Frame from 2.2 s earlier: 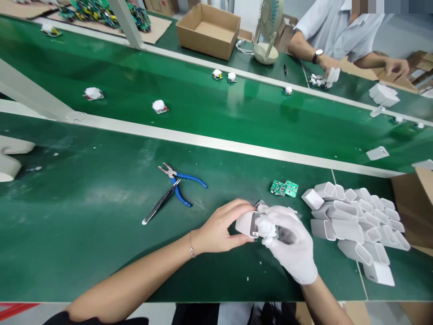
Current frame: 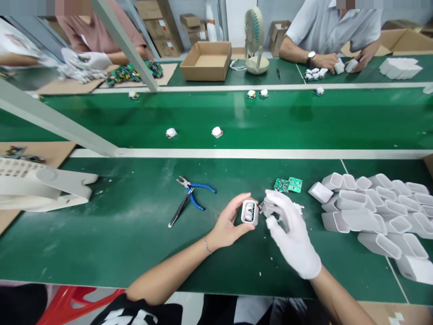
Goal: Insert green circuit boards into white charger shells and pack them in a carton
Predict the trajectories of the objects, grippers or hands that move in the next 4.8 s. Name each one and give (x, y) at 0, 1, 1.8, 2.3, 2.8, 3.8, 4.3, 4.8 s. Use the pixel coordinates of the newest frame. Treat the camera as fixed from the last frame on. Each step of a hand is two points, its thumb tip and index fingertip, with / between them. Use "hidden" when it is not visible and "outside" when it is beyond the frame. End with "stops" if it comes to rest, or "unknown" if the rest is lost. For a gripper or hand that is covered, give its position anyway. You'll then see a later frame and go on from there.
white charger shell: (250, 212) (263, 244) (258, 250) (241, 182) (231, 141) (382, 140) stops
white charger shell: hidden hidden hidden hidden hidden hidden (353, 201) (318, 258)
green circuit board with white padding: (250, 212) (260, 241) (258, 249) hidden hidden hidden hidden hidden
green circuit board with white padding: (217, 132) (217, 132) (217, 132) (217, 132) (244, 151) (314, 200) (349, 270) (355, 268)
green circuit board with white padding: (171, 133) (171, 133) (171, 133) (171, 133) (171, 133) (254, 163) (255, 186) (255, 186)
left hand: (253, 228)/(249, 195) (261, 260)/(265, 217) (263, 278)/(270, 235) (238, 179)/(244, 162) (226, 129)/(236, 131) (253, 165)/(259, 155) (349, 209)/(353, 197) (326, 261)/(330, 220)
right hand: (271, 216)/(268, 195) (265, 243)/(258, 237) (257, 250)/(256, 242) (280, 116)/(275, 113) (264, 142)/(271, 143) (312, 197)/(302, 200) (351, 267)/(341, 256) (356, 276)/(373, 257)

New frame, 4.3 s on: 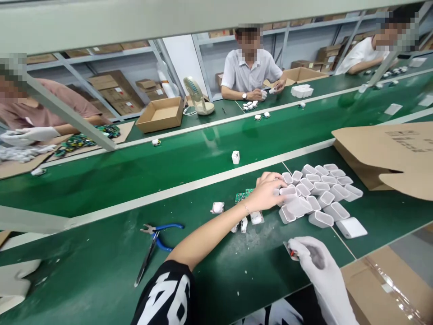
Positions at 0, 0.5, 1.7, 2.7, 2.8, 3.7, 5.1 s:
white charger shell: (288, 191) (260, 243) (253, 255) (235, 240) (230, 239) (212, 237) (211, 165)
green circuit board with white padding: (294, 249) (293, 239) (269, 259) (236, 240) (231, 238) (215, 234) hidden
left hand: (287, 199)/(288, 188) (251, 248)/(261, 213) (246, 271)/(250, 222) (245, 262)/(243, 232) (239, 258)/(239, 231) (235, 264)/(235, 233) (212, 162)/(209, 157)
right hand: (296, 246)/(293, 240) (285, 250)/(288, 230) (269, 266)/(256, 266) (235, 240)/(230, 227) (229, 246)/(226, 229) (225, 246)/(221, 237) (245, 206)/(243, 212)

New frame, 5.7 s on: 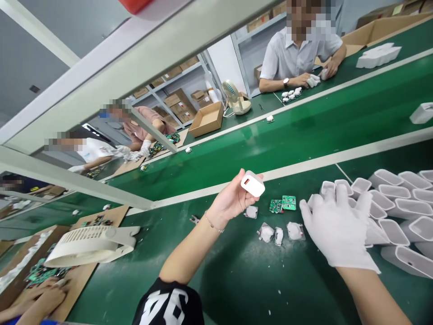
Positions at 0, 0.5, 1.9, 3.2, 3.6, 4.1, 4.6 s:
white charger shell: (252, 184) (247, 169) (364, 133) stops
white charger shell: (314, 201) (308, 185) (226, 246) (219, 244) (228, 247) (236, 255) (230, 250)
green circuit board with white padding: (275, 206) (275, 206) (250, 248) (253, 249) (255, 248) (260, 258) (251, 257)
left hand: (245, 170)/(262, 177) (253, 170)/(251, 159) (247, 261)/(246, 233) (245, 258)/(247, 234) (253, 264)/(254, 239) (257, 278)/(262, 247) (251, 274)/(260, 245)
right hand: (306, 202)/(319, 205) (302, 205)/(299, 198) (248, 259)/(244, 237) (256, 252)/(240, 240) (245, 250)/(241, 236) (253, 252)/(255, 244) (246, 268)/(248, 267)

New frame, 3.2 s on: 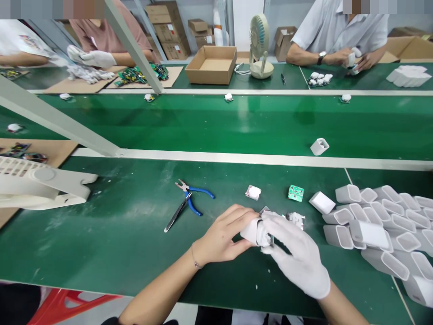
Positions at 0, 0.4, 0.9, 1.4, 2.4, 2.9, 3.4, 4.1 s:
white charger shell: (252, 232) (261, 238) (272, 248) (271, 244) (274, 149) (317, 141) stops
white charger shell: (322, 202) (322, 202) (322, 202) (322, 202) (322, 202) (322, 202) (282, 187) (264, 216)
green circuit board with white padding: (265, 236) (265, 234) (267, 244) (259, 242) hidden hidden hidden hidden
green circuit board with white padding: (296, 192) (296, 192) (296, 192) (296, 192) (296, 192) hidden hidden (289, 200)
left hand: (260, 245)/(265, 220) (265, 252)/(270, 227) (270, 267)/(277, 236) (266, 263)/(271, 232) (262, 150)/(256, 138) (316, 209)/(328, 193) (286, 199)/(288, 182) (265, 227)/(268, 207)
right hand: (269, 239)/(258, 226) (255, 235)/(250, 218) (259, 237)/(263, 229) (260, 256)/(258, 253) (278, 228)/(271, 228) (272, 274)/(275, 264) (305, 195)/(303, 194) (290, 203)/(290, 189)

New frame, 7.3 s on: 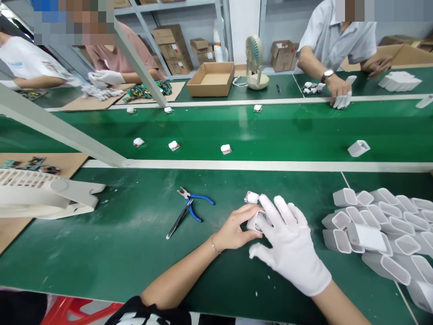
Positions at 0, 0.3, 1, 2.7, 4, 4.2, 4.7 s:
white charger shell: (256, 223) (261, 224) (248, 199) (354, 150) stops
white charger shell: hidden hidden hidden hidden (316, 195) (269, 207) (268, 225)
green circuit board with white padding: (226, 149) (226, 149) (226, 149) (272, 186) (291, 199) (295, 201) (292, 233)
left hand: (265, 242)/(270, 213) (264, 244)/(268, 215) (223, 190)/(236, 187) (207, 144)/(201, 130) (317, 207)/(320, 207) (265, 215)/(274, 198) (259, 232)/(292, 217)
right hand: (249, 244)/(253, 219) (309, 215)/(286, 198) (276, 216)/(266, 201) (268, 196)/(272, 185) unknown

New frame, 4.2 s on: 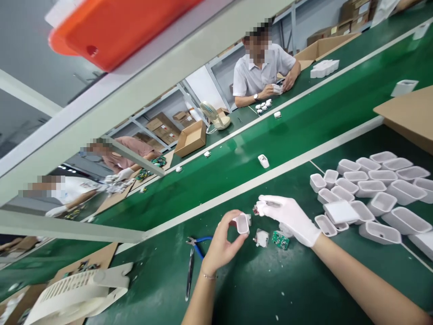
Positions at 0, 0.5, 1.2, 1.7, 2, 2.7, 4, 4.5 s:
white charger shell: (242, 223) (231, 241) (238, 242) (248, 242) (251, 244) (248, 239) (253, 245) (252, 243)
green circuit board with white padding: (261, 209) (237, 240) (243, 242) (245, 242) (250, 240) (245, 238) (251, 246) (250, 241)
left hand: (243, 231)/(241, 214) (237, 249)/(230, 228) (245, 254)/(231, 230) (252, 257)/(237, 227) (256, 258)/(246, 228) (250, 258)/(239, 223) (258, 263)/(245, 227) (256, 262)/(243, 224)
right hand: (260, 208)/(256, 200) (250, 244)/(244, 242) (247, 248)/(239, 225) (246, 232)/(240, 216) (247, 242)/(241, 230) (254, 219)/(238, 214) (257, 233)/(258, 232) (256, 225)/(260, 232)

